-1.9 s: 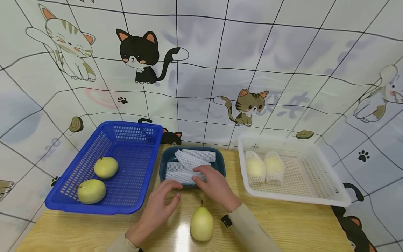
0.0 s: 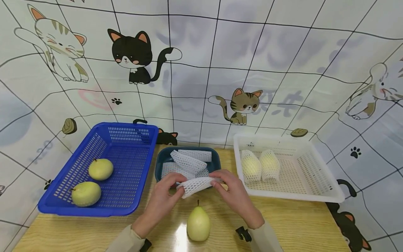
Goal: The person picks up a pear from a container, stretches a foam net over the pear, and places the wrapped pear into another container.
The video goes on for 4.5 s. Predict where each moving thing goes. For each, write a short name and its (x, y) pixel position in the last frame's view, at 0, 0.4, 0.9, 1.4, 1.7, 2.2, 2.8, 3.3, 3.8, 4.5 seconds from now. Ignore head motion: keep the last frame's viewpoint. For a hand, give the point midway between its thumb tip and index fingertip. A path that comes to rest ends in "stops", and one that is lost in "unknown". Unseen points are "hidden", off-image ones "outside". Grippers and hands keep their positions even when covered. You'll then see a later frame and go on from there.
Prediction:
white foam net sleeve: (196, 185) (194, 179) (201, 174) (202, 171) (201, 176) (200, 187) (197, 189) (198, 194) (197, 192) (197, 190)
left hand: (187, 185) (181, 180) (191, 179) (201, 187) (200, 186) (197, 186) (185, 179) (187, 180) (182, 194) (187, 198)
right hand: (212, 180) (216, 175) (208, 184) (204, 185) (206, 186) (209, 185) (217, 182) (218, 184) (217, 193) (213, 198)

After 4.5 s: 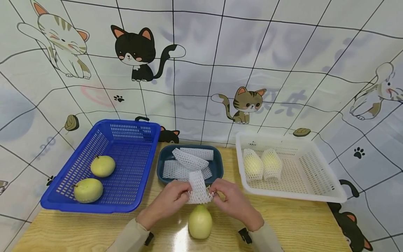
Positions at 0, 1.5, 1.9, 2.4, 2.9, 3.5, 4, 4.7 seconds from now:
yellow pear: (200, 222) (200, 222) (200, 223) (201, 220) (200, 218) (199, 217) (199, 212) (200, 207)
white foam net sleeve: (199, 188) (202, 197) (202, 201) (200, 198) (200, 197) (201, 196) stops
left hand: (189, 196) (192, 209) (195, 223) (197, 218) (198, 214) (201, 213) (201, 210) (200, 207)
right hand: (215, 196) (216, 214) (208, 224) (207, 218) (207, 217) (204, 214) (206, 212) (209, 211)

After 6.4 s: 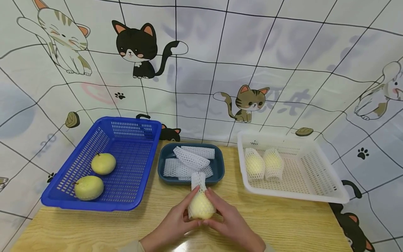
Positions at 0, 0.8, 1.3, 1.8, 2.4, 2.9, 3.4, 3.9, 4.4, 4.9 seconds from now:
yellow pear: (201, 206) (198, 209) (196, 208) (197, 213) (197, 213) (196, 213) (195, 213) (192, 212) (192, 212) (191, 203)
white foam net sleeve: (200, 197) (199, 199) (199, 198) (201, 204) (201, 204) (201, 204) (201, 205) (199, 204) (199, 204) (197, 196)
left hand: (204, 203) (197, 205) (199, 205) (202, 211) (202, 214) (200, 213) (198, 215) (196, 213) (196, 212) (194, 204)
right hand: (208, 208) (214, 196) (211, 196) (214, 202) (214, 205) (220, 201) (214, 204) (212, 202) (214, 203) (212, 198)

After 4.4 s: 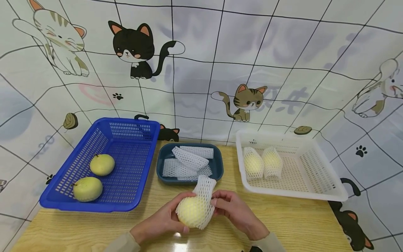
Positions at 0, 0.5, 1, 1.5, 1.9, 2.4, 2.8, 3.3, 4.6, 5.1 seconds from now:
yellow pear: (191, 211) (189, 203) (192, 192) (194, 192) (193, 190) (192, 188) (197, 190) (200, 193) (197, 192) (194, 191)
white foam net sleeve: (198, 204) (196, 196) (192, 184) (195, 185) (195, 183) (193, 184) (197, 187) (199, 189) (197, 190) (194, 190)
left hand: (195, 212) (193, 204) (194, 190) (195, 193) (193, 191) (191, 191) (195, 194) (197, 194) (194, 185) (194, 188)
right hand: (213, 202) (211, 197) (206, 195) (209, 193) (210, 198) (209, 201) (213, 183) (208, 183) (206, 192) (208, 196)

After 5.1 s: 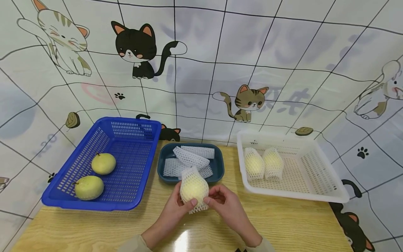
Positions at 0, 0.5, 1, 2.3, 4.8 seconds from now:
yellow pear: (195, 190) (193, 187) (194, 188) (206, 196) (292, 166)
white foam net sleeve: (195, 190) (193, 188) (194, 189) (206, 195) (291, 165)
left hand: (195, 188) (194, 186) (195, 187) (206, 192) (247, 197)
right hand: (209, 197) (207, 199) (214, 184) (214, 187) (295, 159)

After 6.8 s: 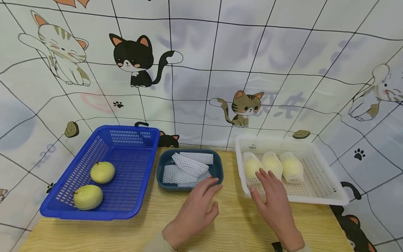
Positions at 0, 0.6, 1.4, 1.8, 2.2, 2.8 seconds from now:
left hand: (222, 195) (154, 180) (84, 164) (98, 152) (104, 152) (113, 165)
right hand: (256, 181) (212, 196) (147, 200) (139, 199) stops

